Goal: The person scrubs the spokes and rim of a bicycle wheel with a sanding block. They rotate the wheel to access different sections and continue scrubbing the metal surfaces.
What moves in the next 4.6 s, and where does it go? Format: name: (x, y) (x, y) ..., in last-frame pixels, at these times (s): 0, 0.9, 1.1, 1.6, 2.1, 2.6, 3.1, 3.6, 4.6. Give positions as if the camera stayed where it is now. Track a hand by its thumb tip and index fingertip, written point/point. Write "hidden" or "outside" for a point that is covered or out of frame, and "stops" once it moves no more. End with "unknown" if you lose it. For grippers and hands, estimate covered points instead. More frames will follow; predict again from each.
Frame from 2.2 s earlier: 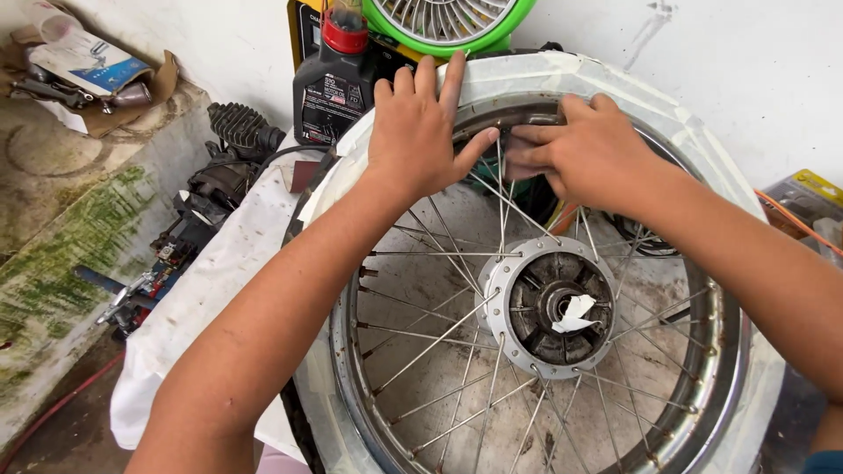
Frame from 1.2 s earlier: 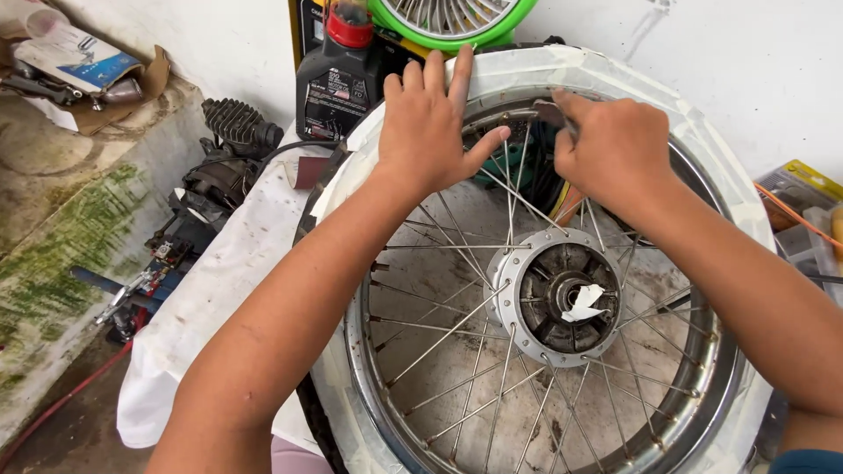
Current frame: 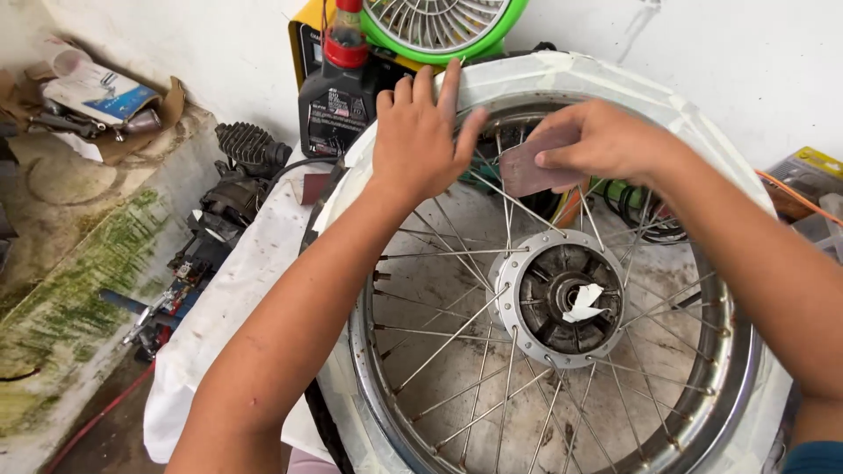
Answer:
spoked wheel with masking-taped tire: (553, 296) (552, 298) (550, 294) (546, 293) (548, 293) (550, 295) (549, 294) (543, 290) (546, 325)
small maroon piece of sandpaper: (533, 167) (520, 165) (502, 171) (506, 168) (497, 158) (499, 170) (488, 175) (513, 164) (520, 222)
left hand: (483, 112)/(454, 57) (485, 144)/(474, 114) (485, 135)/(472, 114) (490, 121)/(473, 108) (489, 116)/(477, 98) (495, 111)/(479, 85) (486, 108)/(466, 67) (491, 108)/(468, 61) (488, 149)/(469, 109)
right hand: (538, 160)/(526, 155) (514, 207)/(513, 183) (523, 202)/(503, 183) (524, 212)/(499, 190) (500, 215)/(474, 167) (512, 234)/(501, 193) (497, 218)/(468, 182) (515, 230)/(503, 178) (527, 246)/(518, 237)

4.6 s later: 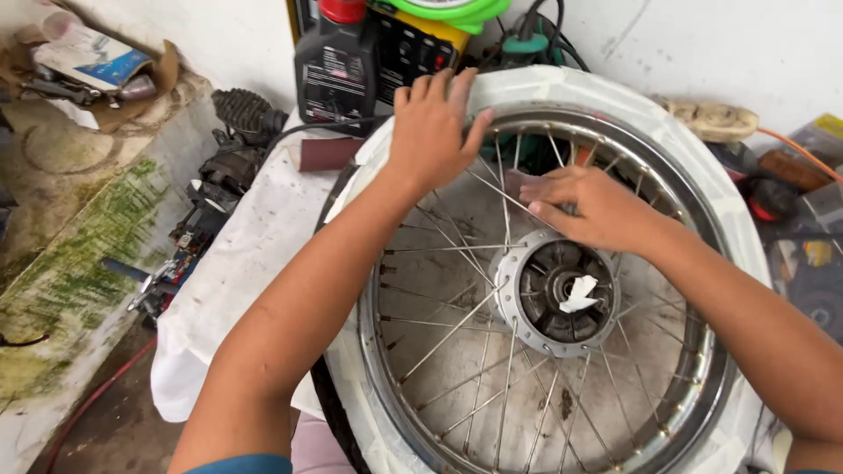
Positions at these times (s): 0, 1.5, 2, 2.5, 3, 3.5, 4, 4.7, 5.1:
spoked wheel with masking-taped tire: (547, 290) (543, 289) (546, 288) (542, 293) (616, 183) (581, 191) (587, 216) (590, 292) (604, 313)
small maroon piece of sandpaper: (523, 186) (531, 207) (759, 203) (741, 312) (796, 258) (729, 236) (736, 261) (755, 343) (777, 351)
left hand: (491, 109)/(472, 67) (478, 136)/(470, 77) (449, 159)/(437, 88) (361, 230)/(340, 205) (487, 48)/(456, 3) (454, 51)/(432, 35) (431, 120)/(393, 65) (415, 189)/(394, 156) (418, 235)/(393, 194)
right hand: (529, 210)/(521, 202) (528, 211)/(546, 207) (785, 171)/(789, 196) (745, 294)/(738, 289) (807, 223)/(799, 215) (735, 206)/(750, 220) (742, 230)/(762, 239) (754, 311)/(781, 321) (784, 318)/(821, 346)

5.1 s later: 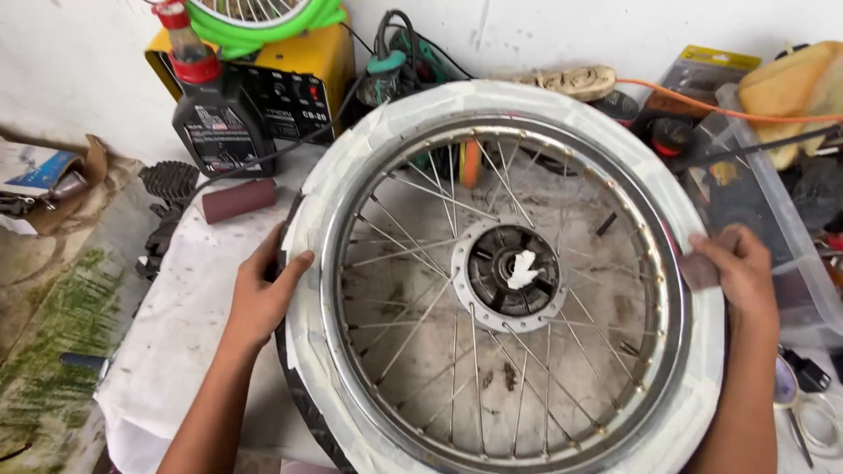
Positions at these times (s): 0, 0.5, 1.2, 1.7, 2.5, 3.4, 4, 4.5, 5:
spoked wheel with masking-taped tire: (506, 279) (501, 289) (508, 275) (499, 268) (490, 260) stops
small maroon piece of sandpaper: (698, 271) (507, 328) (470, 176) (471, 215) (482, 188) (483, 214) (485, 200) (488, 216) (457, 149)
left hand: (306, 252)/(284, 221) (497, 339)/(494, 279) (457, 171)/(467, 158) (478, 217)/(480, 198) (478, 216)/(487, 191) (461, 227)/(473, 209) (463, 209)/(479, 195) (476, 222)/(493, 208) (441, 145)/(445, 154)
right hand: (697, 239)/(732, 256) (531, 306)/(529, 303) (577, 224)/(577, 207) (573, 222)/(563, 207) (583, 227)/(569, 208) (570, 234)/(557, 214) (569, 235)/(553, 218) (569, 232)/(552, 217) (567, 233)/(550, 225)

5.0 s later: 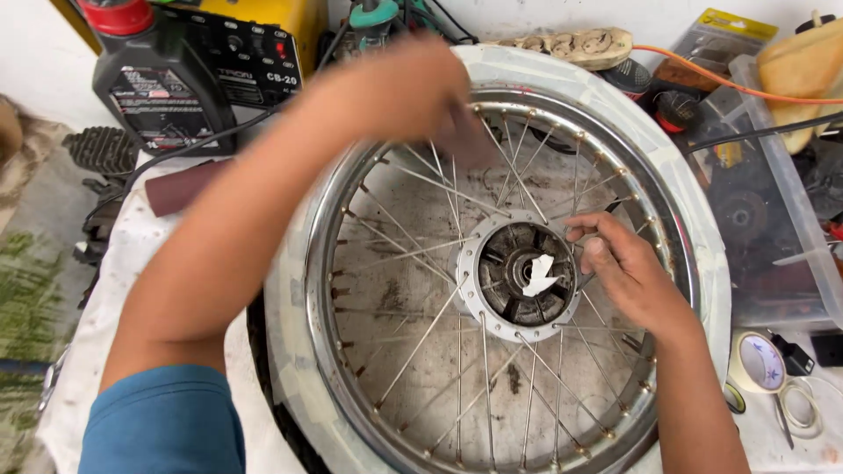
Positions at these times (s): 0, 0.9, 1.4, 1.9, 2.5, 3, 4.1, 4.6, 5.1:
small maroon piece of sandpaper: (464, 137) (439, 214) (449, 212) (456, 189) (459, 216) (448, 217) (439, 245) (407, 175) (407, 224)
left hand: (445, 133)/(449, 143) (455, 226)/(416, 216) (459, 227)/(440, 214) (462, 196)/(426, 220) (474, 217)/(437, 223) (468, 215)/(416, 218) (445, 243)/(419, 233) (412, 193)/(395, 187) (371, 216)/(377, 234)
right hand: (591, 242)/(565, 226) (592, 248)/(566, 239) (595, 254)/(567, 240) (593, 253)/(564, 240) (593, 254)/(562, 234) (593, 261)/(563, 237) (580, 269)/(558, 242) (583, 267)/(560, 238) (588, 272)/(564, 240)

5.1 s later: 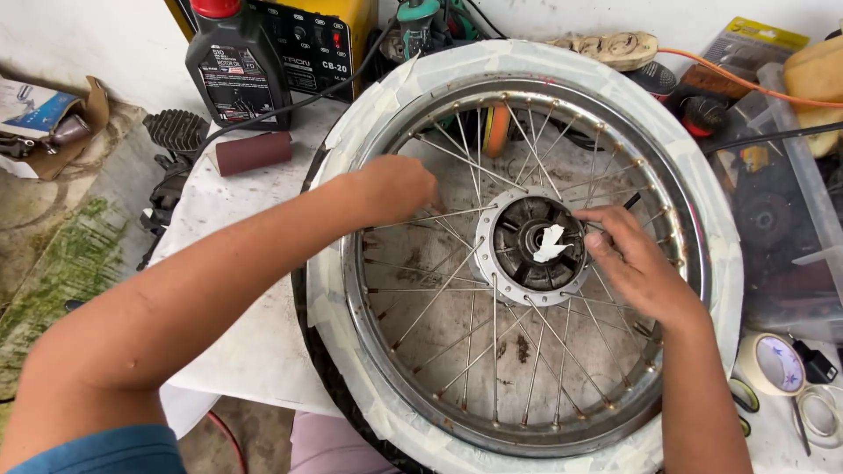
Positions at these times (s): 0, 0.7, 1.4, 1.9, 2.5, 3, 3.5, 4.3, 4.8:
spoked wheel with masking-taped tire: (523, 250) (526, 255) (529, 259) (528, 262) (529, 262) (529, 260) (529, 264) stops
small maroon piece of sandpaper: (432, 200) (412, 215) (488, 210) (404, 211) (413, 160) (476, 246) (447, 228) (460, 255) (444, 262)
left hand: (400, 190)/(404, 207) (404, 250)/(419, 217) (451, 233)/(516, 212) (416, 234)/(464, 203) (390, 209)/(422, 157) (427, 281)/(493, 237) (397, 269)/(454, 219) (420, 288)/(468, 255) (382, 275)/(447, 264)
right hand: (591, 238)/(573, 214) (584, 246)/(565, 224) (589, 248)/(570, 226) (591, 250)/(569, 230) (593, 250)/(571, 231) (594, 251)/(571, 233) (591, 254)/(570, 236) (589, 257)/(569, 237) (593, 262)/(571, 240)

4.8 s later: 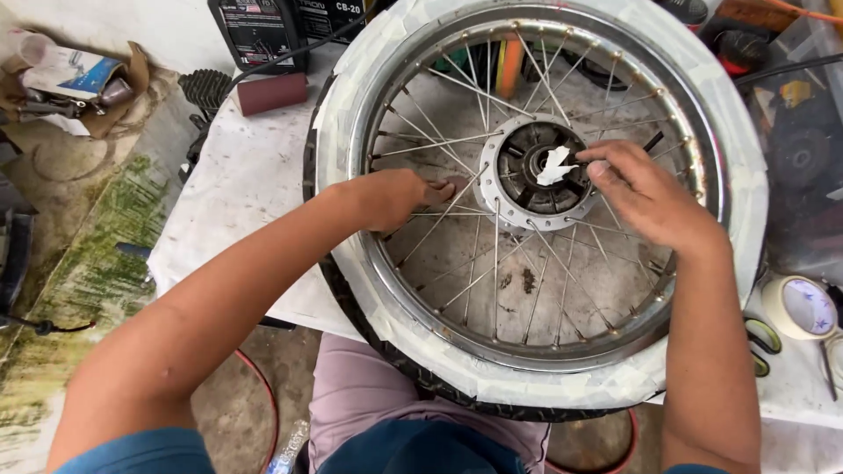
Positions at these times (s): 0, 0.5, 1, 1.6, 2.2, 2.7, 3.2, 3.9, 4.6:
spoked wheel with masking-taped tire: (535, 183) (536, 179) (534, 179) (533, 182) (537, 183) (534, 183) (529, 181) (504, 181) (487, 162)
small maroon piece of sandpaper: (450, 188) (453, 191) (439, 195) (480, 171) (442, 192) (429, 201) (452, 182) (475, 152) (440, 209)
left hand: (390, 199)/(455, 192) (400, 193)/(456, 203) (387, 206)/(439, 206) (392, 193)/(498, 176) (374, 226)/(451, 209) (387, 212)/(433, 195) (412, 242)/(470, 189) (406, 76)/(388, 38) (397, 92)/(392, 41)
right hand: (594, 170)/(576, 158) (596, 169)/(577, 158) (594, 166)/(575, 157) (592, 171)/(574, 162) (598, 170)/(580, 159) (599, 171)/(578, 161) (597, 169)/(581, 153) (478, 163)/(458, 138) (452, 240)/(431, 201)

